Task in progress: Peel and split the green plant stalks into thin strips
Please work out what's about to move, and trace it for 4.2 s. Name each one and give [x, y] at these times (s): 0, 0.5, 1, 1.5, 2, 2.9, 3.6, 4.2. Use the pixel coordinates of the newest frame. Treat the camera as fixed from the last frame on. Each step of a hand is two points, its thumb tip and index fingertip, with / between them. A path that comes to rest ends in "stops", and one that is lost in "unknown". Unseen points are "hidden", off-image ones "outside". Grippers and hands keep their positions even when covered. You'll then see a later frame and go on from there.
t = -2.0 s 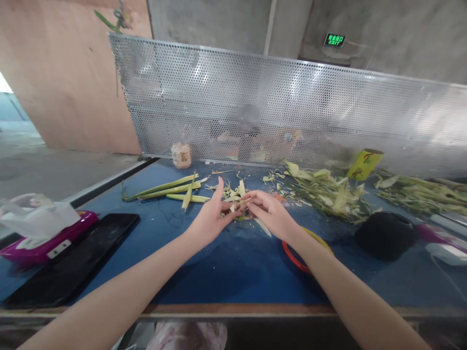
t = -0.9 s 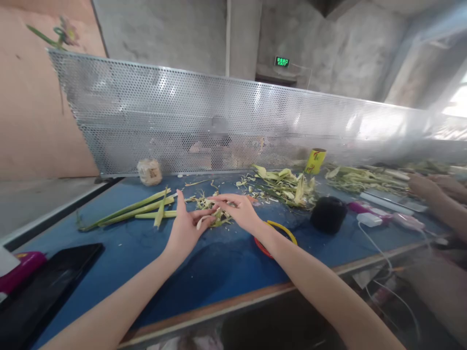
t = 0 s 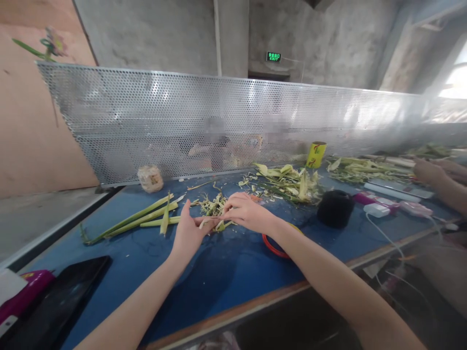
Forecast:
pale green folded leaf strip: [217, 219] [209, 218] [208, 215] [208, 210] stops
left hand: [219, 218]/[189, 201] [212, 218]/[185, 202] [206, 212]/[187, 203] stops
right hand: [226, 218]/[221, 221] [215, 225]/[218, 225] [215, 229]/[210, 225] [213, 215]/[209, 216] [209, 216]/[212, 209] [208, 216]/[211, 215] [210, 214]/[214, 217] [209, 215]/[214, 218]

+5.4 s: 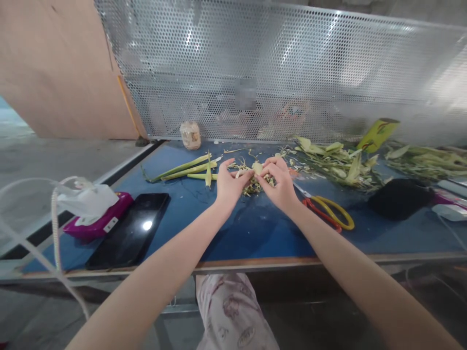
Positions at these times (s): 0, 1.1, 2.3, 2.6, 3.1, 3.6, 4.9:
left hand: [254, 171]/[235, 159] [252, 170]/[233, 160] [253, 174]/[239, 160] [252, 173]/[239, 159] [251, 175]/[238, 160] [249, 171]/[237, 164] [253, 174]/[243, 163]
right hand: [259, 175]/[263, 181] [259, 177]/[260, 181] [260, 181]/[257, 182] [258, 180]/[258, 178] [256, 187]/[255, 187] [257, 182]/[257, 180] [262, 178]/[261, 180]

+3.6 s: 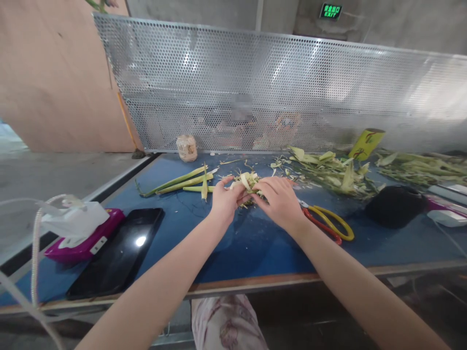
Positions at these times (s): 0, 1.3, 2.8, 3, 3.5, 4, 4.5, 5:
pale green folded leaf strip: [248, 187] [253, 184] [248, 186] [251, 186] [247, 186] [253, 183] [252, 185] [261, 188]
left hand: [245, 183]/[234, 176] [249, 186]/[239, 176] [242, 181]/[234, 174] [247, 183]/[239, 176] [239, 179]/[232, 174] [254, 186]/[236, 170] [250, 184]/[233, 167] [263, 197]/[253, 169]
right hand: [254, 194]/[254, 192] [258, 190]/[257, 192] [252, 199]/[257, 205] [253, 197]/[258, 204] [257, 199]/[260, 211] [259, 197]/[261, 208] [260, 191]/[259, 197] [263, 184]/[262, 181]

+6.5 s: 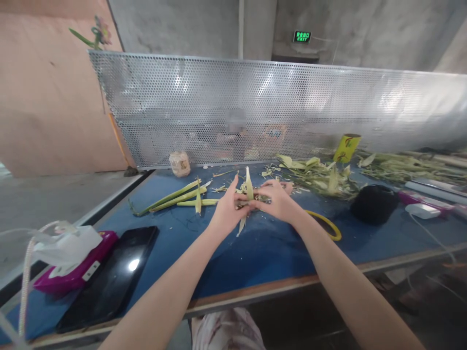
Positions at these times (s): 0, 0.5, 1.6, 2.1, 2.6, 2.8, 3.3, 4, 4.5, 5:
left hand: [252, 206]/[235, 175] [248, 197]/[228, 169] [228, 187]/[217, 170] [251, 199]/[241, 177] [254, 204]/[229, 169] [250, 203]/[230, 170] [257, 210]/[227, 176] [260, 207]/[234, 177] [262, 207]/[237, 179] [263, 207]/[240, 184]
right hand: [251, 202]/[250, 198] [251, 196]/[245, 200] [250, 201]/[248, 202] [247, 207]/[250, 209] [256, 202]/[252, 194] [256, 200]/[253, 192] [250, 201]/[248, 195] [254, 201]/[260, 197] [254, 194]/[259, 191] [252, 196]/[258, 192]

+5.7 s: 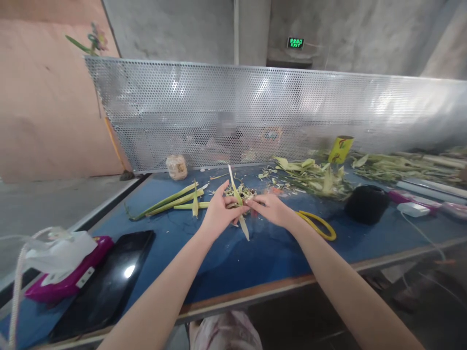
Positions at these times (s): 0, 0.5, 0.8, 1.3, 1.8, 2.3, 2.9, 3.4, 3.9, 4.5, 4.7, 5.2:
pale green folded leaf strip: [240, 202] [242, 200] [246, 198] [247, 199] [247, 199] [246, 201] [250, 199] [250, 197] [251, 198] [250, 198] [246, 196] [251, 201]
left hand: [251, 206]/[229, 181] [249, 202]/[226, 177] [246, 201]/[222, 177] [243, 201]/[219, 173] [238, 198]/[223, 168] [234, 197]/[224, 169] [235, 194]/[215, 169] [243, 202]/[227, 173] [250, 207]/[230, 183] [250, 204]/[227, 178] [247, 202]/[226, 177] [251, 205]/[233, 178]
right hand: [247, 201]/[253, 212] [254, 196]/[266, 209] [256, 195]/[260, 204] [248, 202]/[242, 199] [247, 202]/[248, 203] [246, 201]/[247, 208] [247, 197]/[250, 205] [247, 201]/[247, 197] [248, 197]/[251, 200] [248, 195]/[247, 196] [248, 196]/[246, 194] [251, 199]/[250, 194]

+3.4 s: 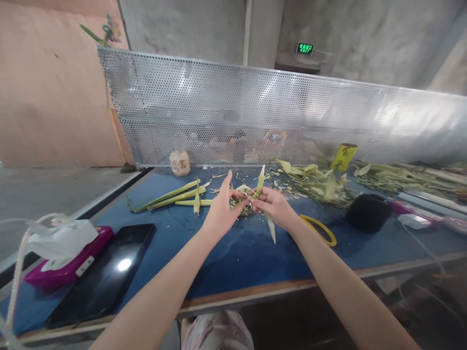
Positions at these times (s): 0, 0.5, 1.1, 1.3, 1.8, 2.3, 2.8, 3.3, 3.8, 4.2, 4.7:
pale green folded leaf strip: [254, 197] [254, 198] [254, 198] [250, 196] [255, 201] [256, 202] [256, 199] [256, 201] [256, 200] [242, 197] [241, 195]
left hand: [247, 201]/[233, 171] [254, 207]/[234, 182] [254, 204]/[231, 176] [251, 202]/[231, 176] [255, 205]/[237, 177] [257, 203]/[244, 175] [258, 205]/[246, 172] [253, 202]/[238, 179] [258, 214]/[235, 179] [253, 206]/[229, 178] [251, 205]/[239, 183]
right hand: [251, 201]/[251, 197] [252, 197]/[254, 200] [252, 195]/[251, 196] [252, 196]/[250, 193] [255, 199]/[254, 194] [256, 199]/[257, 198] [259, 196]/[260, 193] [257, 198]/[257, 196] [254, 201]/[252, 199] [250, 200]/[250, 199] [254, 198]/[251, 195]

